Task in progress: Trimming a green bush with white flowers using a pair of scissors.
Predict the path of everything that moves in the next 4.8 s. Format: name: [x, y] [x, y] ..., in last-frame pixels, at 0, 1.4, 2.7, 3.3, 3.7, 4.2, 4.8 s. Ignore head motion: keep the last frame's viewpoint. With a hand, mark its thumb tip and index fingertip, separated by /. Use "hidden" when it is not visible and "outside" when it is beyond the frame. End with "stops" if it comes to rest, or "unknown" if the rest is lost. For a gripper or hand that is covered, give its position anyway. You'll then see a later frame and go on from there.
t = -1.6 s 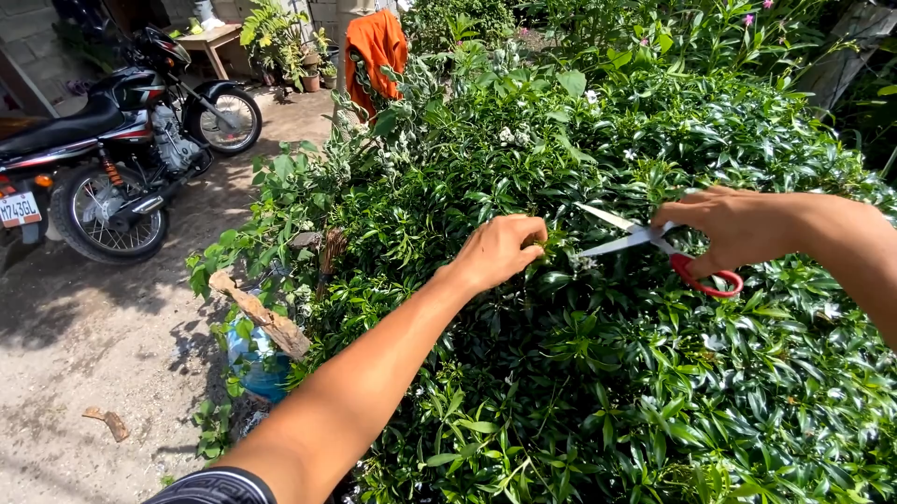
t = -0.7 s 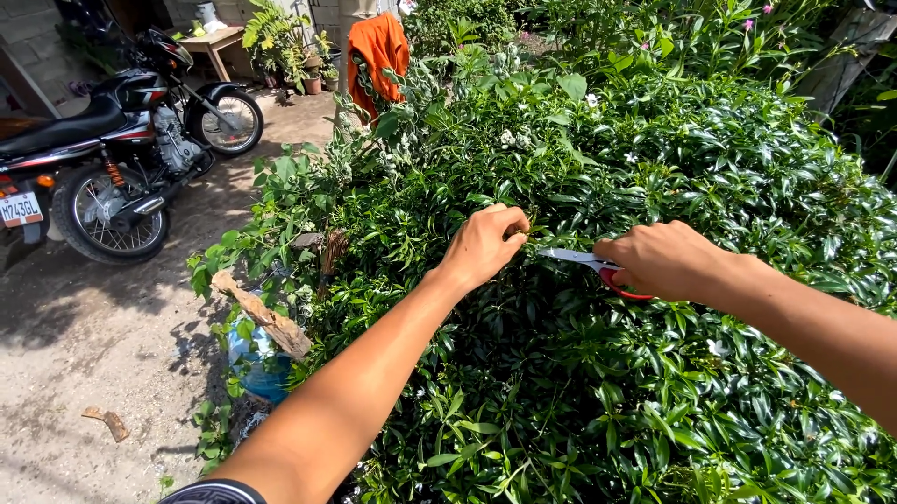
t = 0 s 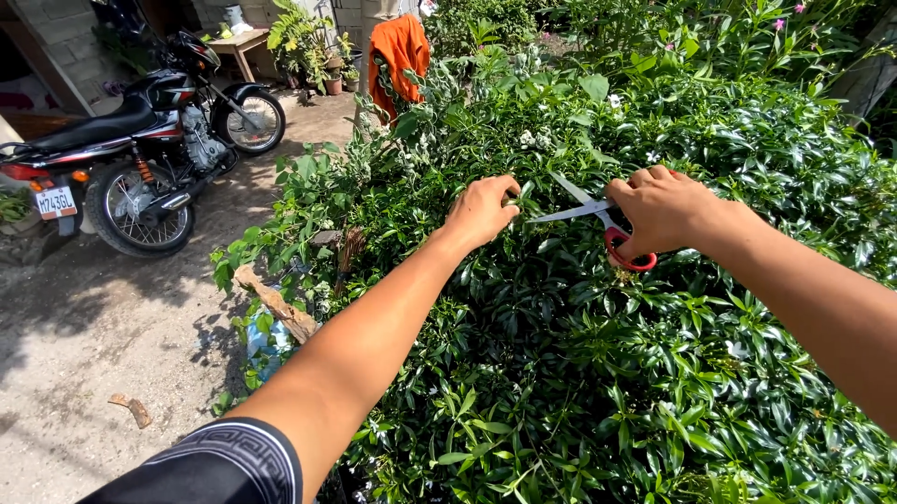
red-handled scissors: [603, 213] [530, 253] [532, 299] [518, 336] [487, 337] [440, 332] [440, 309]
left hand: [517, 208]/[515, 187] [435, 251]/[436, 242] [363, 270]/[360, 288] [456, 384]/[453, 380] [413, 291]/[403, 277] [404, 294]/[405, 293] [386, 307]/[380, 272]
right hand: [618, 253]/[619, 197] [554, 262]/[529, 228] [548, 306]/[537, 296] [521, 356]/[550, 349] [479, 319]/[488, 353] [428, 317]/[424, 336] [439, 294]/[421, 321]

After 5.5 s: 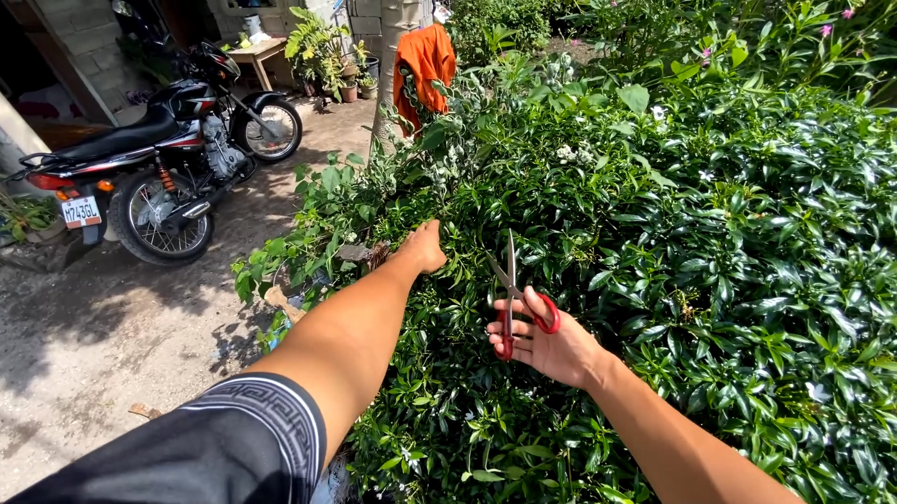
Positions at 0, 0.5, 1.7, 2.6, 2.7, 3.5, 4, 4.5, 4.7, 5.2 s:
red-handled scissors: [514, 297] [521, 257] [530, 240] [687, 199] [687, 211] [604, 219] [739, 167] outside outside [821, 258]
left hand: [435, 255]/[434, 226] [491, 214]/[498, 180] [500, 197]/[502, 193] [577, 205]/[587, 182] [560, 197]/[565, 188] [507, 178]/[506, 168] [614, 226]/[600, 209] [730, 226]/[733, 211] [728, 212]/[720, 205] [756, 222]/[732, 206]
right hand: [532, 286]/[496, 305] [527, 245]/[510, 258] [516, 227]/[518, 246] [679, 232]/[692, 206] [695, 239]/[703, 210] [610, 229]/[617, 215] [723, 205]/[751, 157] outside outside [832, 279]/[823, 250]

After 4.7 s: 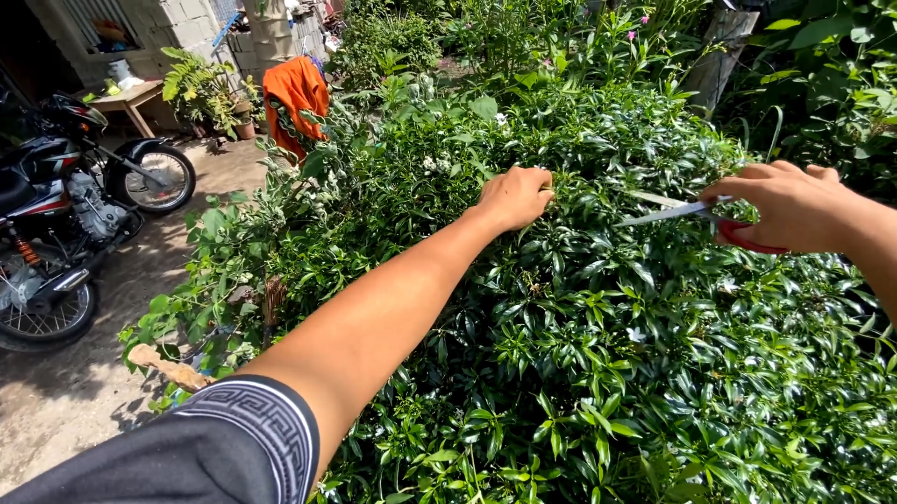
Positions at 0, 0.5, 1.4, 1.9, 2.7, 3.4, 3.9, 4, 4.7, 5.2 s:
red-handled scissors: [705, 211] [624, 223] [678, 253] [737, 321] [713, 327] [596, 375] [619, 360] [638, 346] [581, 401] [586, 389]
left hand: [556, 196]/[551, 190] [575, 201]/[558, 190] [605, 305]/[595, 270] [630, 305]/[607, 283] [515, 370]/[494, 364] [543, 370]/[542, 368] [380, 443]/[381, 438] [356, 473]/[356, 463] [533, 413]/[530, 403] [444, 461]/[430, 436]
right hand: [717, 237]/[706, 194] [634, 239]/[625, 215] [694, 294]/[691, 240] [760, 356]/[741, 303] [724, 377]/[709, 306] [611, 384]/[597, 353] [648, 379]/[624, 349] [664, 376]/[642, 335] [607, 408]/[572, 371] [608, 396]/[597, 368]

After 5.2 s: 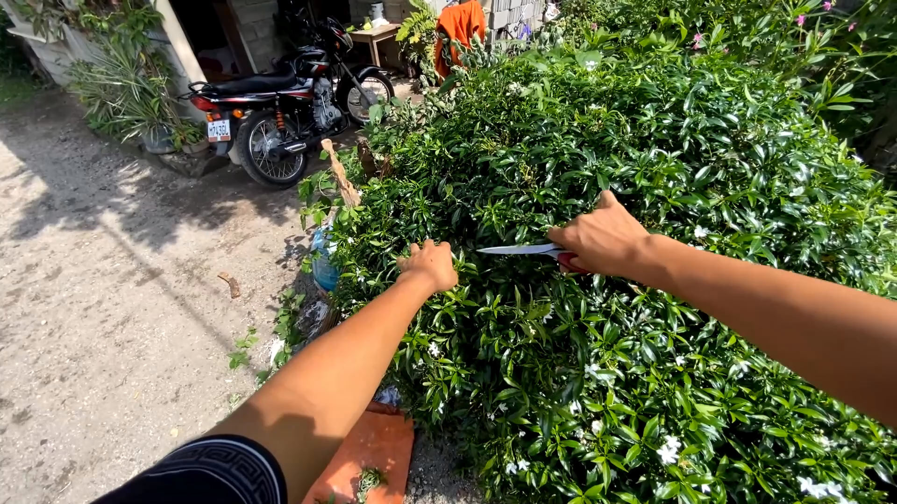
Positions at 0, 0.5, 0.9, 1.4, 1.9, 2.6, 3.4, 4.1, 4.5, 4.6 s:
red-handled scissors: [554, 252] [612, 271] [585, 307] [564, 305] [535, 317] [519, 329] [584, 263] [580, 320] [590, 295] [585, 301]
left hand: [447, 273]/[447, 259] [510, 329]/[517, 307] [413, 291]/[415, 284] [472, 346]/[481, 314] [478, 320]/[475, 308] [478, 321]/[484, 311] [507, 331]/[493, 329] [538, 333]/[537, 333] [504, 348]/[511, 336] [500, 344]/[512, 333]
right hand: [567, 261]/[569, 242] [640, 278]/[611, 242] [608, 312]/[590, 285] [587, 302]/[558, 276] [557, 325]/[543, 291] [531, 328]/[533, 318] [605, 269]/[577, 245] [606, 325]/[568, 298] [612, 301]/[581, 278] [605, 306]/[579, 282]

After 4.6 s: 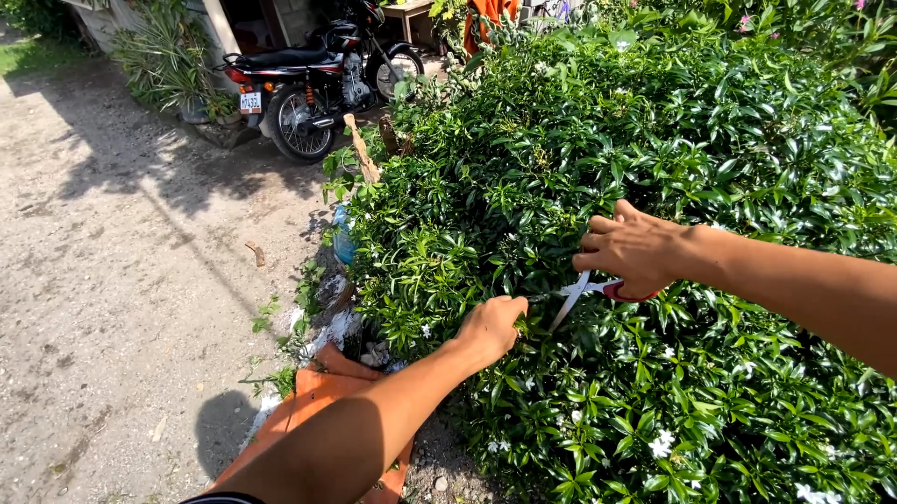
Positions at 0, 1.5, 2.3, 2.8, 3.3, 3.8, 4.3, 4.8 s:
red-handled scissors: [590, 288] [588, 303] [552, 342] [569, 306] [516, 290] [471, 283] [513, 300] [493, 282]
left hand: [502, 327]/[515, 317] [402, 322]/[393, 297] [506, 346]/[515, 344] [431, 304]/[420, 302] [435, 263]/[445, 255] [427, 235]/[433, 227] [470, 254]/[486, 217] [462, 246]/[472, 245]
right hand: [611, 295]/[586, 269] [606, 313]/[576, 269] [565, 348]/[567, 330] [595, 308]/[572, 277] [530, 298]/[532, 271] [479, 288]/[490, 287] [505, 321]/[540, 305] [515, 284]/[514, 278]

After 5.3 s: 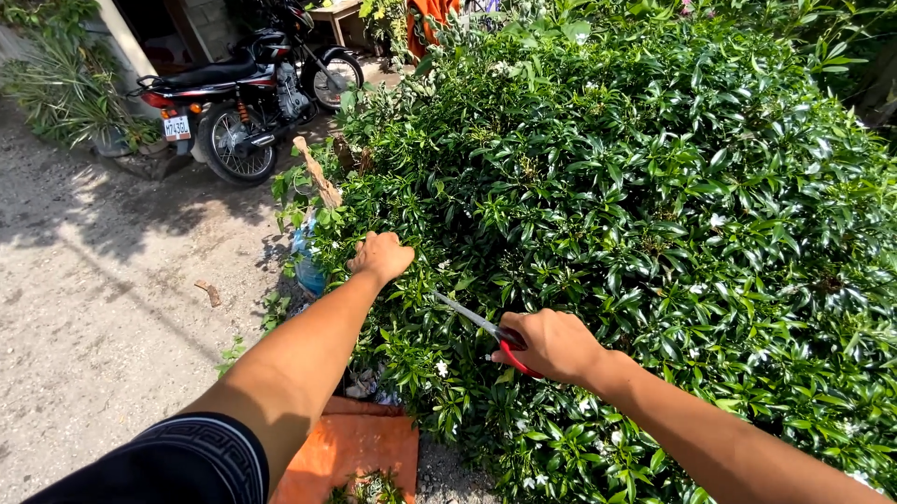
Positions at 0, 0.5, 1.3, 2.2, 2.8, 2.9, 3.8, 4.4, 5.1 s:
red-handled scissors: [495, 332] [760, 365] [656, 362] [644, 376] [603, 367] [613, 374] [651, 374] [583, 342] [665, 378]
left hand: [409, 251]/[404, 245] [492, 255]/[492, 252] [545, 272]/[545, 269] [575, 349]/[567, 345] [551, 328]/[554, 331] [527, 324]/[530, 326] [546, 330]/[545, 315] [566, 329]/[563, 312] [498, 322]/[495, 325]
right hand: [494, 356]/[513, 335] [745, 404]/[764, 355] [662, 368]/[659, 352] [659, 396]/[655, 356] [616, 380]/[621, 369] [633, 391]/[635, 377] [683, 404]/[669, 372] [595, 360]/[601, 334] [683, 406]/[678, 365]

